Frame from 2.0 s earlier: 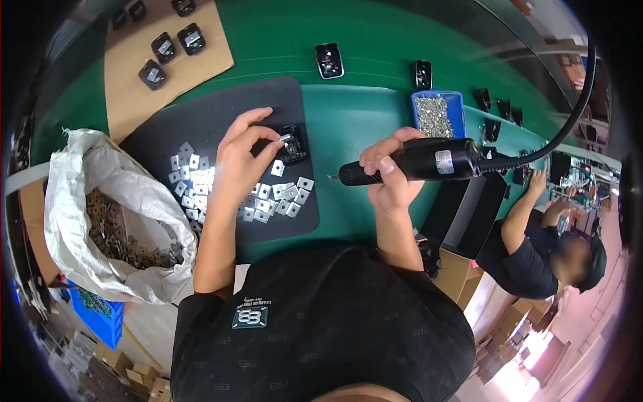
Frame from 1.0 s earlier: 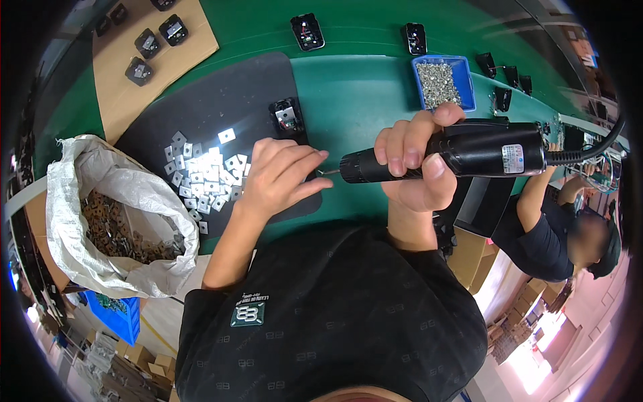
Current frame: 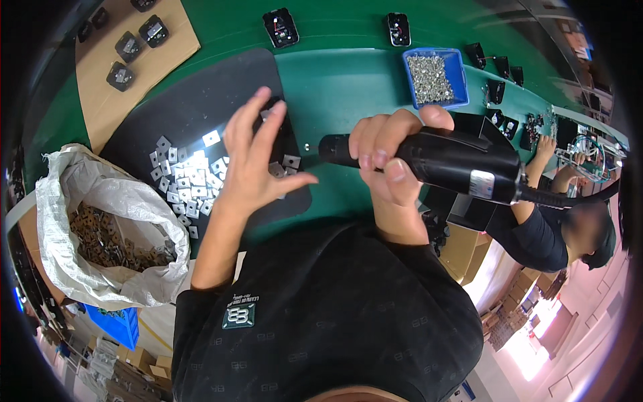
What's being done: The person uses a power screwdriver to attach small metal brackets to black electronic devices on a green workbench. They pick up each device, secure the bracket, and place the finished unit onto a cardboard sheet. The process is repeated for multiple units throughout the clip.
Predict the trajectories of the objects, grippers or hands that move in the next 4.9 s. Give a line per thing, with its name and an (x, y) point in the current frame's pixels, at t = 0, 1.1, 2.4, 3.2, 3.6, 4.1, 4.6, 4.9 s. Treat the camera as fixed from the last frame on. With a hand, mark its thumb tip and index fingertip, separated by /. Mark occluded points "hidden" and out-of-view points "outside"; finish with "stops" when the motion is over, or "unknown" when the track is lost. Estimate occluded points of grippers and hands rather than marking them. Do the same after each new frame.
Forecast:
black power screwdriver: (427, 159) (370, 105) (368, 98) (353, 109) (420, 104) (430, 118) (430, 109) (431, 117)
black electronic device: (272, 114) (276, 119) (277, 118) (278, 119) (272, 108) (138, 59) stops
small square metal bracket: hidden (276, 114) (276, 113) (277, 113) (206, 81) (141, 60) stops
small square metal bracket: hidden hidden hidden hidden (211, 140) (211, 140) (218, 141) (225, 150)
left hand: (312, 169)/(284, 105) (289, 136)/(275, 94) (291, 136)/(275, 92) (289, 137)/(276, 93) (278, 126)/(266, 80) (158, 67)/(128, 45) (216, 144)/(204, 133) (220, 161)/(210, 155)
right hand: (386, 162)/(427, 106) (305, 102)/(338, 77) (327, 100)/(355, 56) (291, 109)/(322, 81) (399, 88)/(431, 62) (407, 102)/(429, 83) (397, 97)/(420, 75) (395, 105)/(422, 85)

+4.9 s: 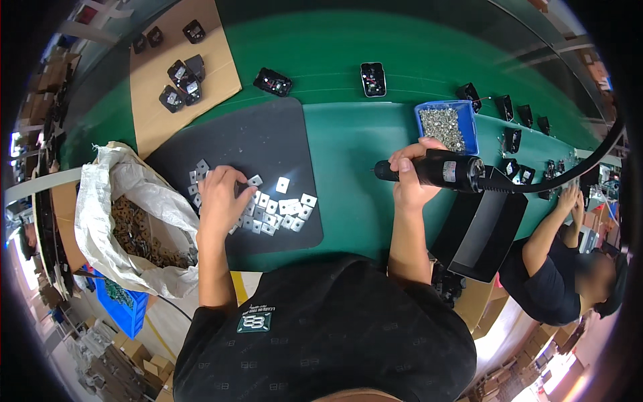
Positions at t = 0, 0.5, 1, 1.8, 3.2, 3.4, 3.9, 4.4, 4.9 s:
black power screwdriver: (432, 170) (432, 176) (433, 175) (424, 164) (506, 154) (519, 183) (469, 177) (463, 164) (468, 180)
black electronic device: (272, 82) (272, 82) (272, 82) (254, 81) (274, 161) stops
small square metal bracket: (255, 181) (265, 181) (266, 150) hidden (280, 154) stops
left hand: (250, 189)/(242, 182) (258, 187)/(262, 171) (261, 153)/(255, 149) (255, 83)/(246, 70) (274, 150)/(261, 114) (289, 138)/(280, 109) (398, 175)/(395, 161) (388, 170)/(388, 161) (377, 187)/(391, 169)
right hand: (399, 158)/(426, 140) (396, 162)/(424, 143) (395, 163)/(423, 144) (399, 154)/(419, 135) (499, 133)/(518, 129) (521, 167)/(539, 159) (471, 165)/(484, 141) (464, 151)/(478, 131) (478, 171)/(487, 144)

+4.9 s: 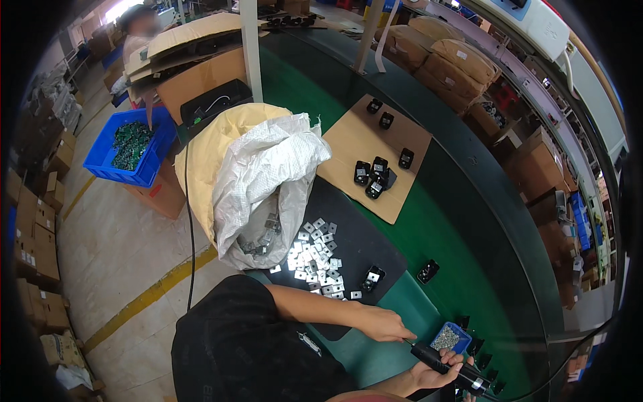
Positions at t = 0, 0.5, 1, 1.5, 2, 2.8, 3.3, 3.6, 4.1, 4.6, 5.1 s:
black power screwdriver: (450, 368) (446, 367) (439, 368) (431, 377) (432, 363) (430, 301) (430, 299) (430, 298) (424, 293) (444, 321) (439, 322)
left hand: (399, 341)/(413, 339) (391, 341)/(402, 337) (382, 344)/(395, 339) (371, 346)/(389, 342) (356, 313)/(385, 289) (360, 294)/(388, 270) (362, 294)/(388, 272) (363, 295)/(390, 271) (363, 296)/(389, 272) (372, 300)/(393, 274) (375, 300)/(396, 274)
right hand: (460, 365)/(472, 357) (456, 365)/(469, 354) (450, 368)/(463, 355) (438, 379)/(458, 363) (428, 359)/(448, 349) (419, 287)/(438, 284) (420, 285)/(439, 283) (422, 284)/(440, 282) (405, 277)/(423, 279) (443, 308)/(462, 306) (439, 309)/(458, 305)

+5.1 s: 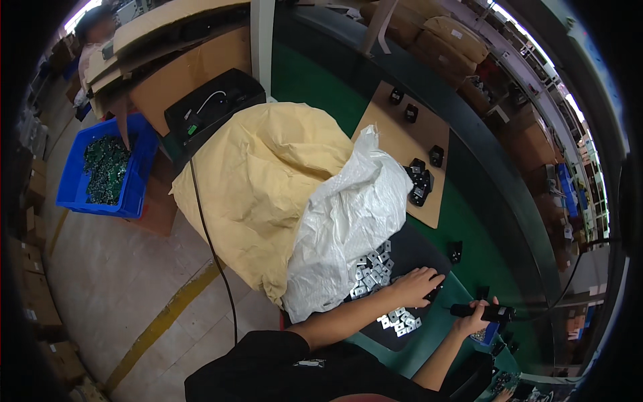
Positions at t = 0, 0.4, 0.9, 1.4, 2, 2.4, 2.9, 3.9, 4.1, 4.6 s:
black power screwdriver: (482, 313) (481, 307) (476, 318) (477, 323) stops
black electronic device: (419, 194) (419, 194) (419, 194) (419, 194) (419, 194) (419, 194) (419, 194) (419, 194) (419, 194) (416, 172)
black electronic device: (432, 289) (429, 284) (462, 233) (437, 184) stops
black electronic device: (408, 179) (408, 179) (408, 179) (408, 179) (408, 179) (408, 179) (408, 179) (386, 152) (387, 149) (390, 144)
black electronic device: (417, 169) (417, 169) (417, 169) (417, 169) (417, 169) (417, 169) (407, 162) (419, 142) stops
black electronic device: (429, 181) (429, 181) (429, 181) (423, 169) (415, 155) (393, 128) (402, 133) stops
small square metal bracket: (430, 282) (430, 280) (462, 229) (436, 183) stops
left hand: (425, 302)/(442, 276) (424, 297)/(438, 264) (446, 243)/(458, 213) (422, 196)/(432, 162) (412, 163)/(418, 143) (391, 138)/(397, 115) (408, 155)/(396, 141) (390, 146)/(377, 136) (419, 155)/(403, 141) (411, 182)/(410, 159)
right hand: (482, 302)/(496, 296) (479, 297)/(492, 292) (468, 306)/(480, 303) (471, 312)/(483, 309) (475, 313)/(484, 312) (475, 316)/(484, 313) stops

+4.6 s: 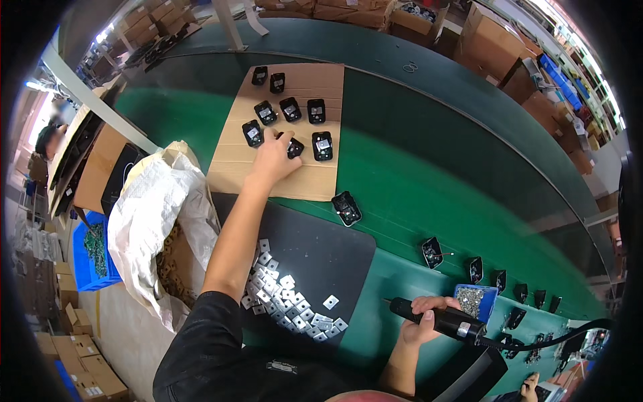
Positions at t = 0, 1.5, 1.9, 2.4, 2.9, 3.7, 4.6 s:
black power screwdriver: (439, 319) (487, 361) (498, 329) (508, 344) (502, 343) (503, 359) (456, 346)
black electronic device: (290, 146) (309, 86) stops
black electronic device: (347, 208) (341, 242) (338, 267) stops
small square metal bracket: (331, 303) (331, 303) (331, 303) hidden hidden (322, 298) (336, 267)
left hand: (298, 157)/(289, 133) (334, 254)/(356, 219) (328, 301)/(349, 293) (334, 312)/(347, 306) (330, 311)/(344, 300) (318, 300)/(320, 294) (335, 267)/(337, 259)
right hand: (429, 311)/(453, 298) (489, 343)/(510, 340) (498, 310)/(514, 309) (509, 329)/(526, 322) (505, 327)/(522, 322) (508, 346)/(526, 340) (457, 344)/(480, 321)

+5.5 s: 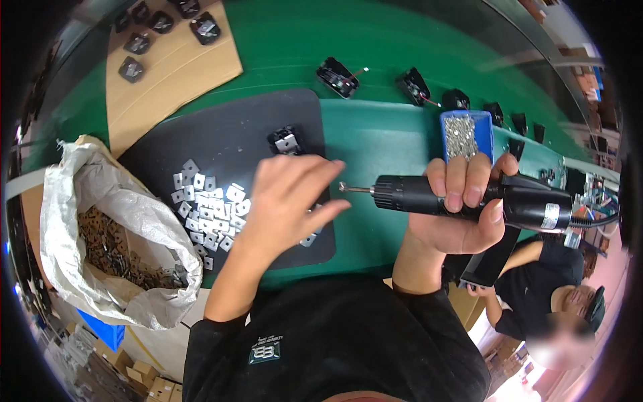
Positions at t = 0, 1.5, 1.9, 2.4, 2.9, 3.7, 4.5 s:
black power screwdriver: (472, 199) (454, 218) (443, 206) (421, 186) (376, 132) (374, 145) (469, 140)
black electronic device: (287, 143) (287, 143) (287, 143) (287, 143) (292, 157) (294, 152) outside
left hand: (338, 202)/(334, 166) (333, 219)/(322, 205) (331, 219)/(322, 205) (325, 211)/(313, 196) (300, 176)/(287, 127) (304, 174)/(294, 125) outside
right hand: (500, 213)/(515, 155) (491, 251)/(513, 173) (478, 232)/(494, 151) (454, 220)/(463, 121) (352, 135)/(396, 86) (314, 150)/(351, 115) (455, 135)/(475, 114)

